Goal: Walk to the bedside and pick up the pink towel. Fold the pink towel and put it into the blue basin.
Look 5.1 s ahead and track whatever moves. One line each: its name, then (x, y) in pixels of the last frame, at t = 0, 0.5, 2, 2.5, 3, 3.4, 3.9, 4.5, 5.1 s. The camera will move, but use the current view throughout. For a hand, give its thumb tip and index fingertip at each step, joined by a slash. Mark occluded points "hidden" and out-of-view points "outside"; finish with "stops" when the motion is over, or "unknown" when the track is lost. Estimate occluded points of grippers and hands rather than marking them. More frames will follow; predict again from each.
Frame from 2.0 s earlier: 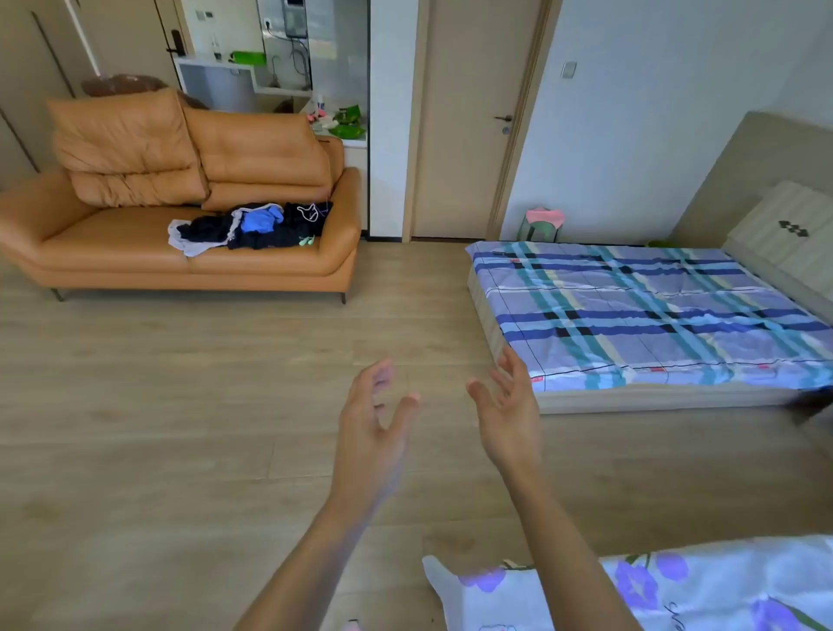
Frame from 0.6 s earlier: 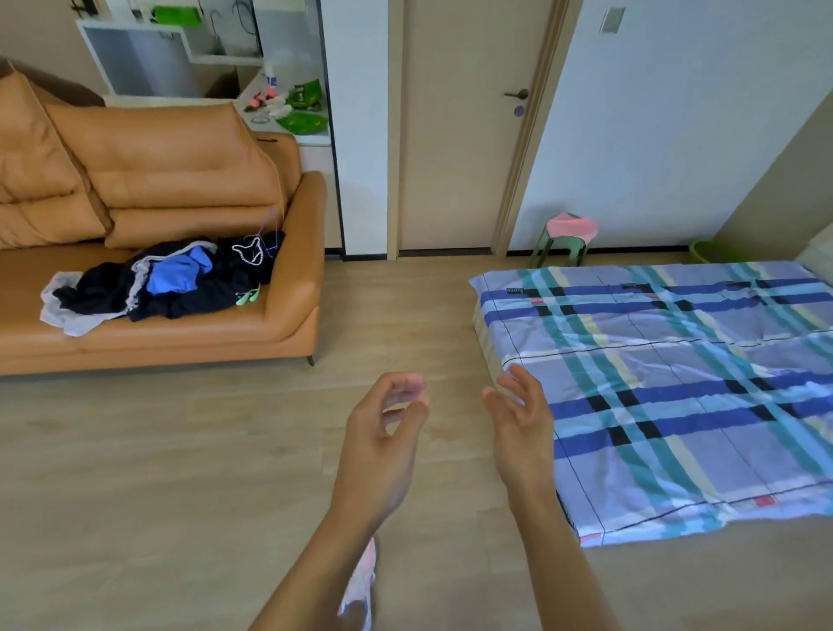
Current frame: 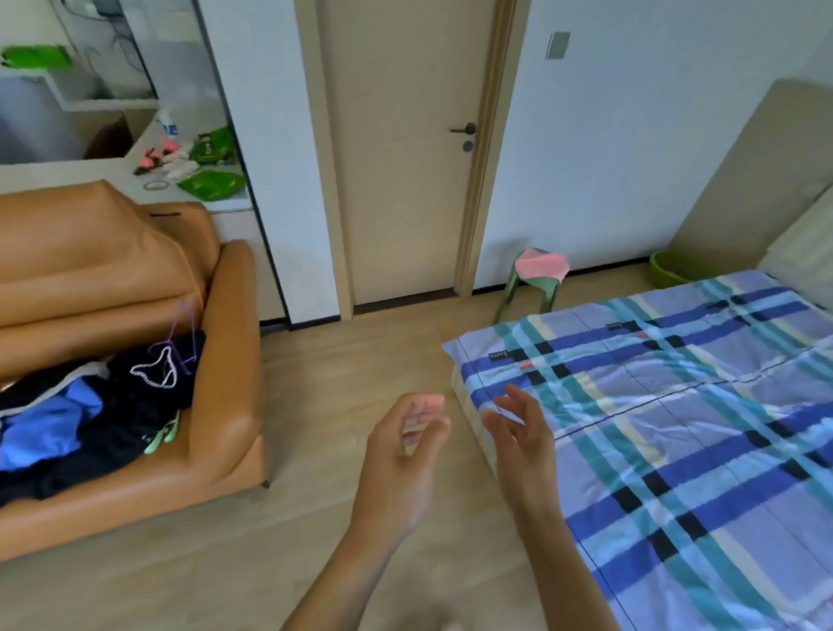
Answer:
pink towel: (541, 264) (541, 264) (541, 264) (541, 264) (541, 264) (545, 264) (557, 243) (559, 205) (498, 211)
left hand: (446, 419)/(452, 408) (431, 248)/(436, 243) (507, 150)/(509, 154) (538, 204)/(538, 208) (533, 251)/(533, 255) (529, 262)/(531, 264) (548, 236)/(549, 239) (556, 190)/(562, 193) (506, 193)/(512, 196)
right hand: (489, 413)/(501, 387) (464, 259)/(469, 249) (523, 169)/(528, 175) (552, 195)/(556, 201) (552, 223)/(556, 226) (554, 230)/(557, 232) (557, 217)/(560, 224) (547, 204)/(554, 209) (475, 215)/(479, 222)

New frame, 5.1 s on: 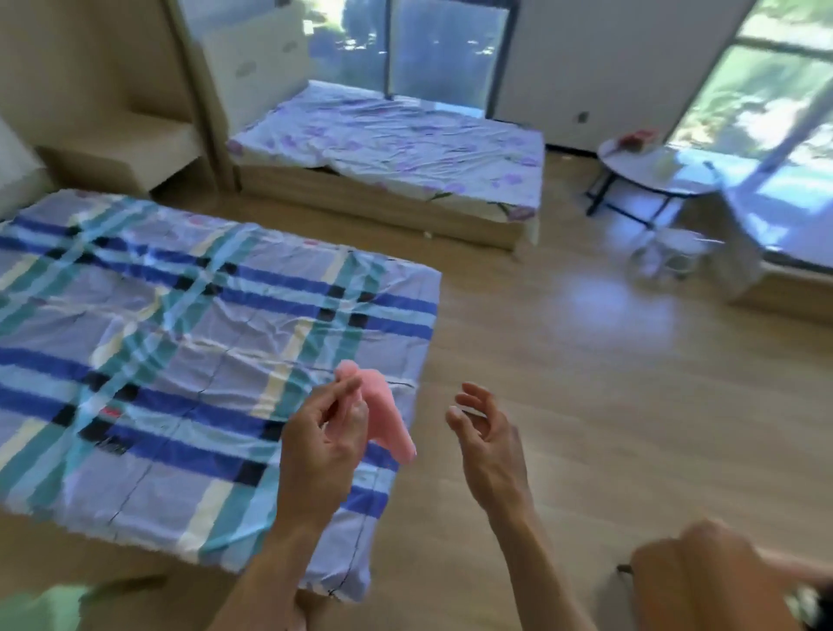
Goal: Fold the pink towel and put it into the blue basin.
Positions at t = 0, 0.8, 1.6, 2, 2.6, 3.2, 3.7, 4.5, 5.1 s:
pink towel: (380, 410) (692, 315) outside outside outside outside outside outside outside
left hand: (358, 397)/(363, 377) (691, 292)/(708, 271) outside outside outside outside outside outside outside
right hand: (451, 408)/(459, 384) (753, 349)/(769, 343) outside outside outside outside outside outside outside

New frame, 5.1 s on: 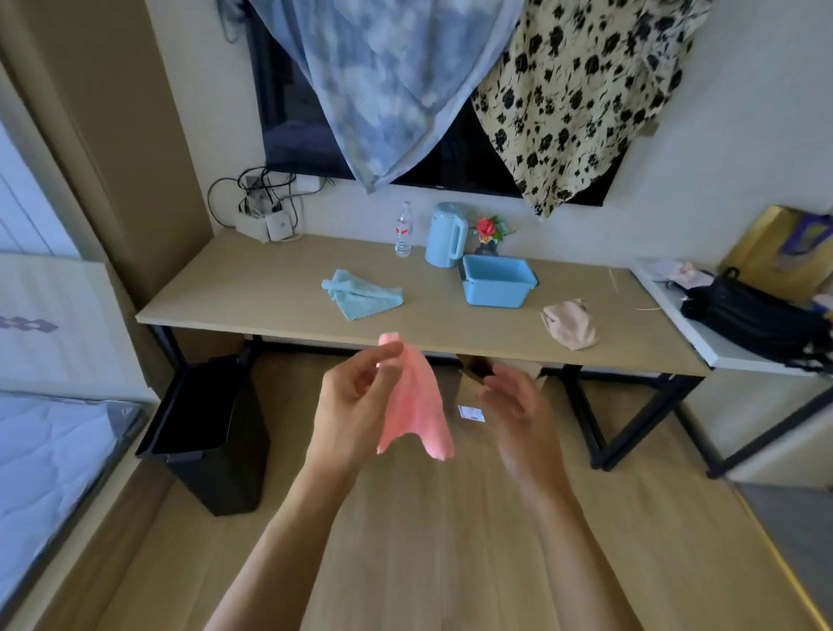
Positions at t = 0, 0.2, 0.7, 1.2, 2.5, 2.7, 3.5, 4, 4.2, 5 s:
pink towel: (414, 399) (405, 330) (399, 237) (403, 252) (398, 230) (397, 225) (411, 221) (404, 217) (404, 226) (397, 256)
left hand: (393, 359)/(402, 344) (389, 296)/(397, 287) (391, 218)/(396, 217) (402, 229)/(406, 228) (395, 222)/(397, 219) (397, 212)/(397, 212) (402, 197)/(397, 208) (391, 210)/(383, 204) (382, 212)/(377, 209) (363, 259)/(366, 255)
right hand: (480, 390)/(489, 363) (455, 323)/(464, 308) (419, 249)/(422, 241) (405, 251)/(409, 244) (401, 214)/(404, 221) (394, 211)/(398, 212) (423, 206)/(423, 214) (441, 204)/(438, 207) (444, 212)/(443, 214) (433, 274)/(433, 270)

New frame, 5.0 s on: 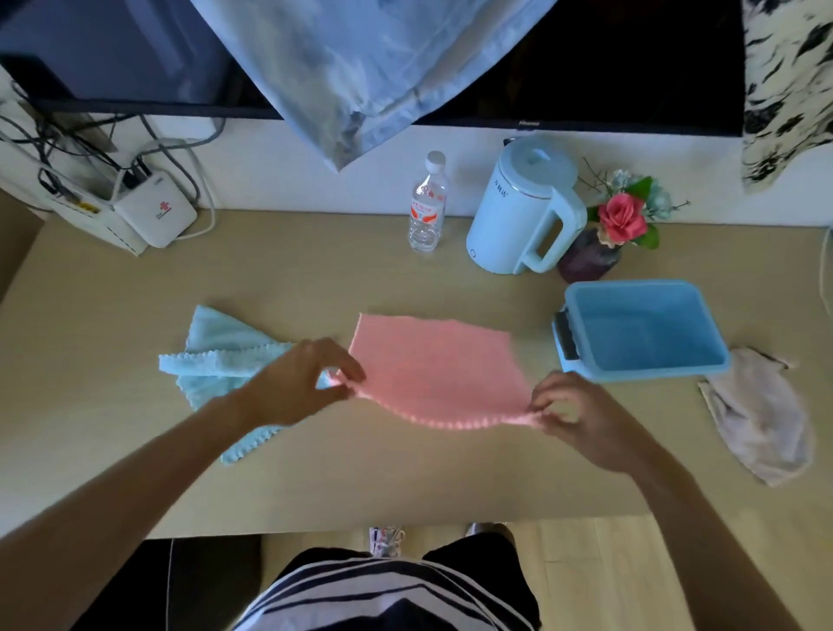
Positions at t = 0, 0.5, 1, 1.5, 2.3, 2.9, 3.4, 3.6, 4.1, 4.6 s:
pink towel: (436, 371) (433, 403) (432, 388) (432, 387) (430, 401) (441, 390) (436, 400) stops
left hand: (352, 394)/(360, 381) (372, 390)/(369, 393) (367, 347)/(365, 352) (404, 409)/(402, 376) (397, 441)/(413, 432) (419, 419)/(411, 429) (408, 396)/(398, 405) (402, 396)/(398, 386) (393, 397)/(403, 364) (423, 415)/(414, 367)
right hand: (530, 422)/(531, 416) (516, 421)/(521, 429) (506, 360)/(510, 376) (465, 408)/(468, 381) (475, 471)/(452, 449) (455, 406)/(457, 425) (460, 398)/(478, 408) (462, 383)/(472, 390) (459, 377)/(484, 354) (435, 424)/(453, 383)

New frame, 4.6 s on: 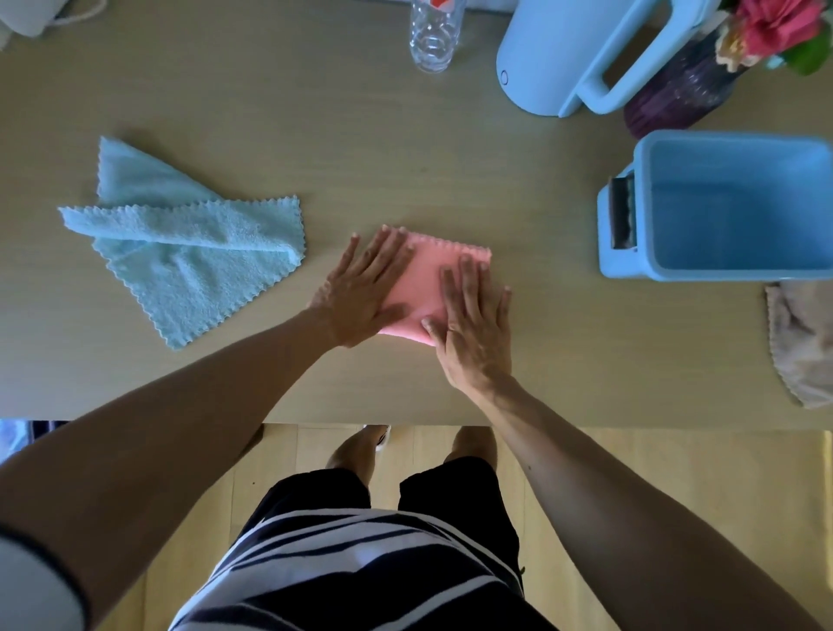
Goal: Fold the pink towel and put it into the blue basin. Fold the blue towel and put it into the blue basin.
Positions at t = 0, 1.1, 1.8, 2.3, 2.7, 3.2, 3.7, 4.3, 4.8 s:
pink towel: (429, 286) (488, 240) outside (745, 211) (710, 216) (683, 231) (708, 225) stops
left hand: (412, 306)/(405, 245) (484, 249)/(487, 217) (799, 148)/(817, 62) (728, 252)/(714, 189) (702, 260)/(682, 198) (682, 263)/(661, 207) (797, 209)/(747, 180) (400, 277)/(376, 254) (274, 302)/(259, 271)
right hand: (426, 317)/(454, 268) (503, 296)/(551, 267) outside (802, 217)/(772, 189) (763, 214)/(739, 196) (716, 223)/(700, 195) (768, 204)/(779, 174) (445, 266)/(450, 212) (378, 305)/(387, 257)

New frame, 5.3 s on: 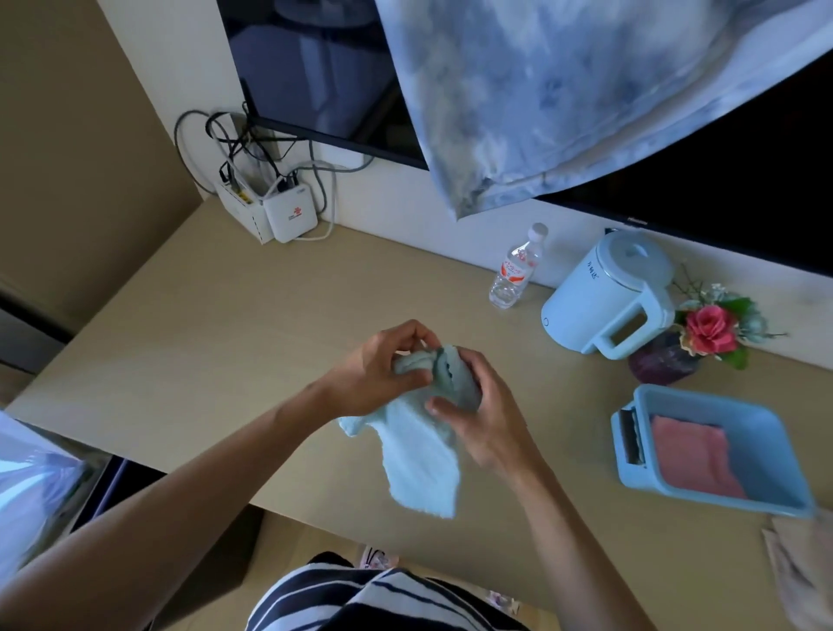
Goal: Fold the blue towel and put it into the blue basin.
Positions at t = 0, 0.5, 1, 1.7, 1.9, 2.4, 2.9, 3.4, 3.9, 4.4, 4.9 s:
light blue towel: (419, 429) (466, 383) (479, 352) (461, 359) (444, 406) (435, 454) (431, 454) (434, 449) (449, 442) stops
left hand: (425, 374)/(433, 351) (423, 326)/(432, 319) (379, 278)/(392, 275) (372, 347)/(377, 338) (354, 425)/(367, 419) (377, 409)/(372, 412) (380, 391)/(376, 394) (428, 451)/(427, 425) (435, 455)/(456, 404) (443, 510)/(457, 434) (421, 547)/(458, 454)
right hand: (427, 403)/(440, 357) (514, 342)/(505, 344) (582, 319)/(573, 316) (567, 405)/(566, 398) (518, 484)/(518, 480) (521, 464)/(523, 466) (516, 426)/(519, 432) (472, 462)/(474, 441) (458, 524)/(452, 488) (510, 521)/(486, 475) (490, 493)/(484, 484)

